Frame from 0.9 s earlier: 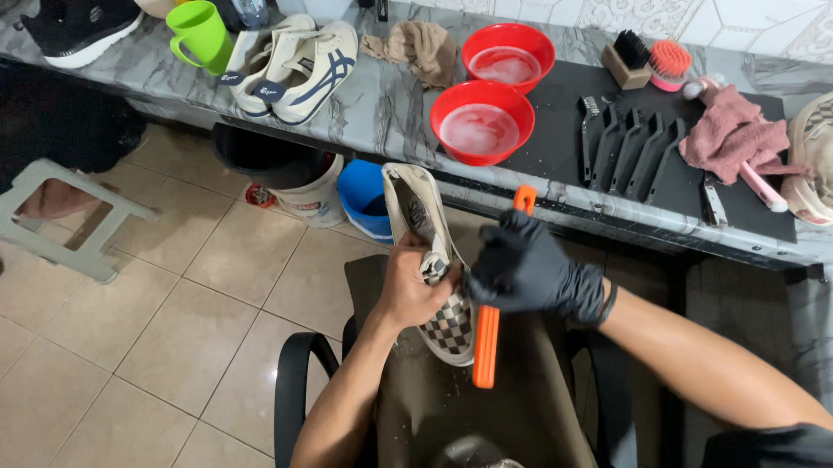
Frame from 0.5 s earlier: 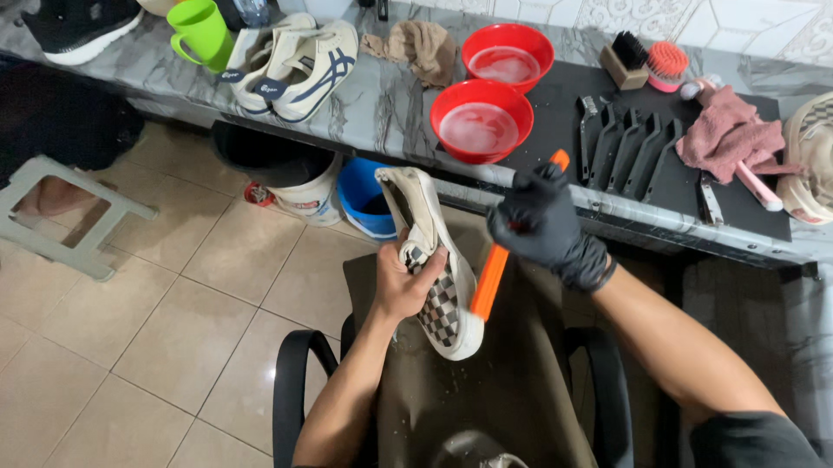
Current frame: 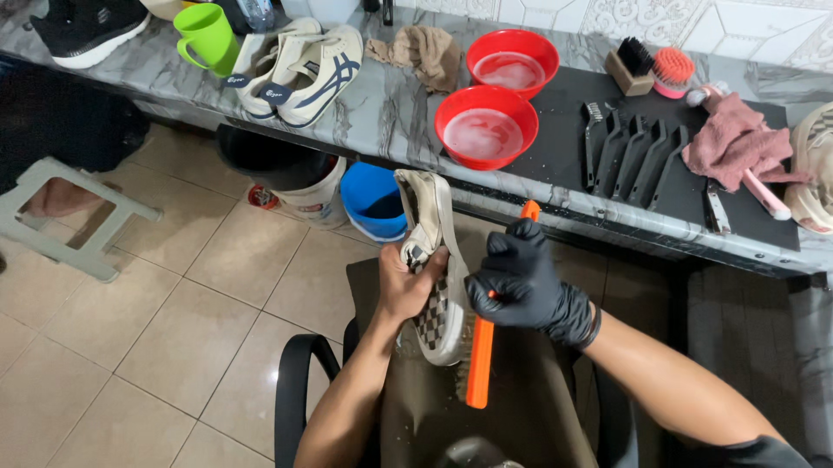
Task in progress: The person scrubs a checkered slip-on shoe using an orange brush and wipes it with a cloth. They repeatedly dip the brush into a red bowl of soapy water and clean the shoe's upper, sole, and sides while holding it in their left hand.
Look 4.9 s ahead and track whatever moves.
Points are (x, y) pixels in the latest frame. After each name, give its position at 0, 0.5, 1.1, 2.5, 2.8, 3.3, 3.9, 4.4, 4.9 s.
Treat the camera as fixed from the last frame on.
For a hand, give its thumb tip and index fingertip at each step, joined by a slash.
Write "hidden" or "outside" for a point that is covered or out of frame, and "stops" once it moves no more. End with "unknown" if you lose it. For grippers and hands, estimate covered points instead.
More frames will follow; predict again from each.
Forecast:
checkered slip-on shoe: (433, 269) (444, 274) (449, 275) (444, 279) (433, 273) (426, 274) (424, 269) (425, 264) (432, 275)
orange brush: (492, 306) (519, 237) (519, 223) (495, 314) (500, 306) (526, 256) (514, 278) (545, 247) (603, 144)
left hand: (450, 246)/(440, 271) (461, 258)/(442, 281) (461, 268)/(442, 285) (462, 265)/(446, 291) (453, 251)/(438, 272) (431, 244)/(422, 274) (418, 243)/(420, 267) (417, 244)/(415, 268) (423, 246)/(421, 274)
right hand: (471, 267)/(498, 285) (498, 214)/(522, 237) (494, 216)/(514, 225) (475, 278)/(496, 289) (481, 266)/(506, 283) (509, 232)/(534, 250) (500, 255)/(521, 275) (548, 217)/(558, 247) (600, 147)/(613, 124)

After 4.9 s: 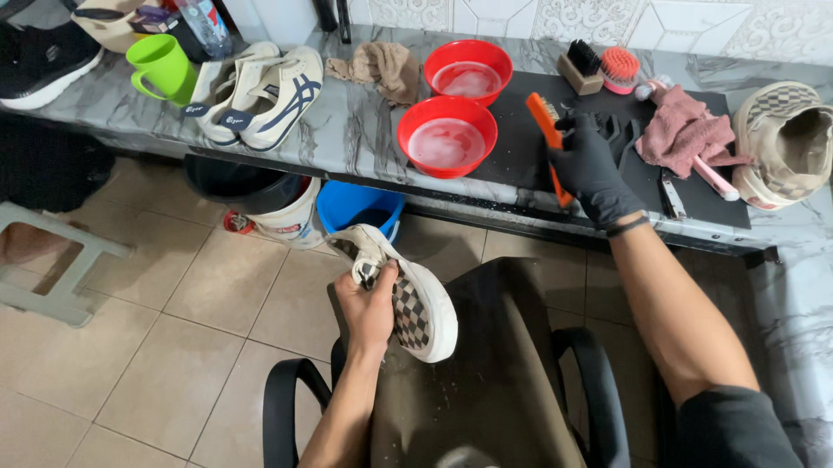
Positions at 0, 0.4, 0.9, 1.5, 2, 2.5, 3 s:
checkered slip-on shoe: (404, 289) (383, 287) (400, 269) (374, 255) (398, 274) (354, 262) (368, 268)
orange brush: (553, 148) (526, 153) stops
pink cloth: (682, 131) (664, 125) (707, 159) (442, 289) (424, 266) (468, 281) (666, 149)
left hand: (392, 261)/(392, 289) (371, 259)/(373, 281) (392, 245)/(393, 252) (388, 239)/(387, 274) (412, 263)/(404, 291) (341, 246)/(351, 265) (350, 249)/(361, 266)
right hand: (556, 150)/(565, 127) (665, 117)/(667, 128) (735, 184)/(711, 180) (444, 312)/(457, 282) (415, 240)/(416, 220) (497, 284)/(510, 281) (700, 128)/(698, 124)

